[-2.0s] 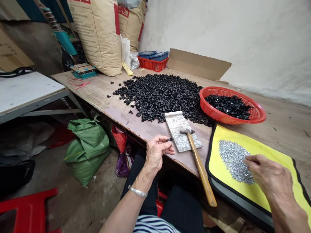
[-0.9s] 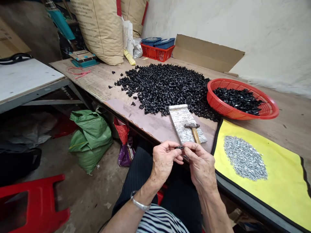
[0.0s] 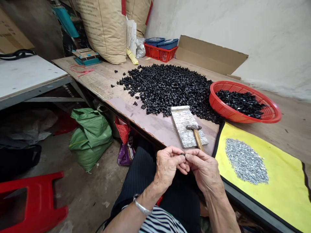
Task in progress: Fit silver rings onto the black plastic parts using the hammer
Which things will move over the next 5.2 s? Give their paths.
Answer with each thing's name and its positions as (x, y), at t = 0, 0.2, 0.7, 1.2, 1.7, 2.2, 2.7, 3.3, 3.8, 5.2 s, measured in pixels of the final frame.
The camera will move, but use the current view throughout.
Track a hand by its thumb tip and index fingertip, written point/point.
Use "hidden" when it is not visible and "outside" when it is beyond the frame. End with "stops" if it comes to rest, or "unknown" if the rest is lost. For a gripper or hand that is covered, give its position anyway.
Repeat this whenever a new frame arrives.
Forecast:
wooden-handled hammer: (199, 140) (199, 140) (199, 140) (199, 140) (200, 146) (204, 145) (203, 142) (201, 142) (206, 138) (197, 140)
small black plastic part: (184, 155) (186, 155) (186, 152) (185, 151) (179, 140) (179, 131) (178, 132) (178, 133) (178, 132) (180, 143)
left hand: (188, 156)/(185, 155) (189, 156)/(187, 156) (190, 154)/(186, 154) (188, 152)/(184, 151) (181, 140)/(176, 140) (181, 132)/(178, 131) (179, 133)/(178, 131) (178, 134)/(178, 131) (178, 134)/(177, 131) (181, 144)/(176, 143)
right hand: (186, 154)/(187, 155) (188, 155)/(189, 156) (188, 152)/(189, 154) (188, 151)/(188, 151) (196, 149)/(202, 151) (201, 148)/(204, 154) (202, 148)/(201, 141) (204, 147)/(203, 139) (204, 148)/(204, 137) (200, 145)/(199, 146)

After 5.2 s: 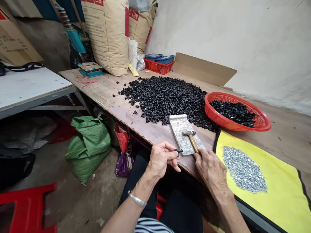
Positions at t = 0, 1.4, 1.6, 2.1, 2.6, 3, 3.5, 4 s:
wooden-handled hammer: (195, 148) (199, 155) stops
small black plastic part: (179, 151) (178, 172) (187, 168) hidden hidden hidden hidden hidden
left hand: (180, 152)/(175, 151) (177, 174)/(175, 175) (177, 177)/(176, 174) (168, 176)/(167, 175) (160, 149)/(157, 144) (141, 108)/(135, 102) (161, 121)/(155, 116) (162, 119)/(157, 110)
right hand: (199, 153)/(198, 154) (179, 171)/(181, 179) (194, 163)/(195, 168) (211, 144)/(210, 146) (180, 157)/(179, 160) (180, 157)/(180, 160) (179, 157)/(179, 159) (165, 143)/(164, 137)

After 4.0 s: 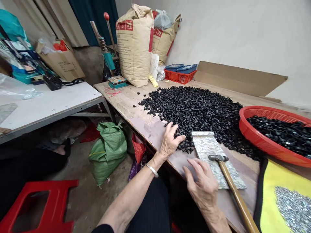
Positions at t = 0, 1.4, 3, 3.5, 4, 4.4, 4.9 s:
left hand: (184, 136)/(178, 125) (167, 109)/(162, 109) (169, 94)/(168, 97) (173, 96)/(171, 98) (163, 98)/(162, 96) (183, 130)/(172, 118) (181, 120)/(171, 113)
right hand: (187, 168)/(187, 160) (173, 159)/(180, 142) unknown

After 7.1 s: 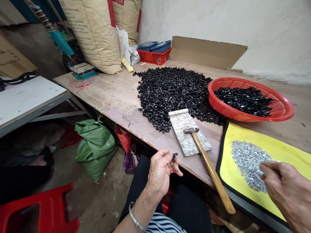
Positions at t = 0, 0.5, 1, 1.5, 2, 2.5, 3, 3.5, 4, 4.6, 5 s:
wooden-handled hammer: (205, 158) (205, 158) (205, 158) (205, 158) (205, 158) (205, 158) (205, 158) (205, 158) (201, 149) (205, 150) (203, 151)
small black plastic part: (175, 155) (175, 160) (175, 160) (177, 162) (184, 163) (180, 167) (183, 172) (187, 170) (177, 146) (176, 139) (177, 139)
left hand: (173, 150)/(173, 155) (175, 156)/(173, 159) (173, 156)/(174, 161) (176, 156)/(177, 163) (186, 166)/(184, 162) (183, 169)/(179, 168) (184, 173)/(180, 174) (190, 171)/(185, 171) (179, 147)/(175, 147) (178, 139)/(175, 138) (177, 138)/(174, 137)

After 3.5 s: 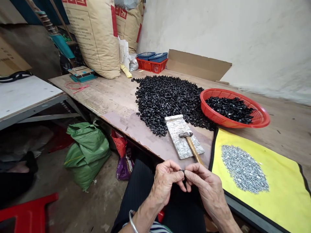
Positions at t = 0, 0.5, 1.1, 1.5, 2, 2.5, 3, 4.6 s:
wooden-handled hammer: (196, 155) (196, 155) (199, 155) (197, 156) (196, 150) (188, 154) (190, 154) (195, 158)
small black plastic part: (183, 172) (174, 150) (173, 143) stops
left hand: (186, 172)/(181, 173) (176, 150)/(172, 150) (174, 143)/(172, 142) (174, 142)/(171, 141) (175, 142)/(171, 142) (174, 141)/(171, 141) (173, 142)/(171, 141) (172, 144)/(171, 143)
right hand: (185, 170)/(186, 173) (196, 161)/(200, 164) (197, 162)/(201, 171) (197, 161)/(196, 158) (196, 161)/(196, 152) (197, 162)/(196, 151) (196, 163)/(196, 152) (194, 158)/(192, 153)

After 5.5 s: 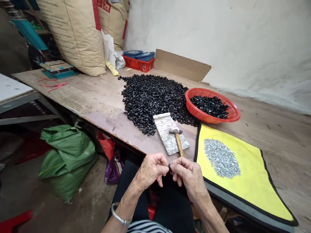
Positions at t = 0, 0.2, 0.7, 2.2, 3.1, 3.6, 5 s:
small black plastic part: hidden hidden hidden (158, 141) (170, 154) (170, 157) (164, 145)
left hand: (169, 170)/(166, 169) (168, 173)/(167, 171) (150, 144)/(151, 144) (160, 143)/(155, 142) (172, 157)/(169, 157) (173, 158)/(170, 158) (166, 144)/(162, 144)
right hand: (171, 165)/(171, 171) (179, 163)/(179, 168) unknown

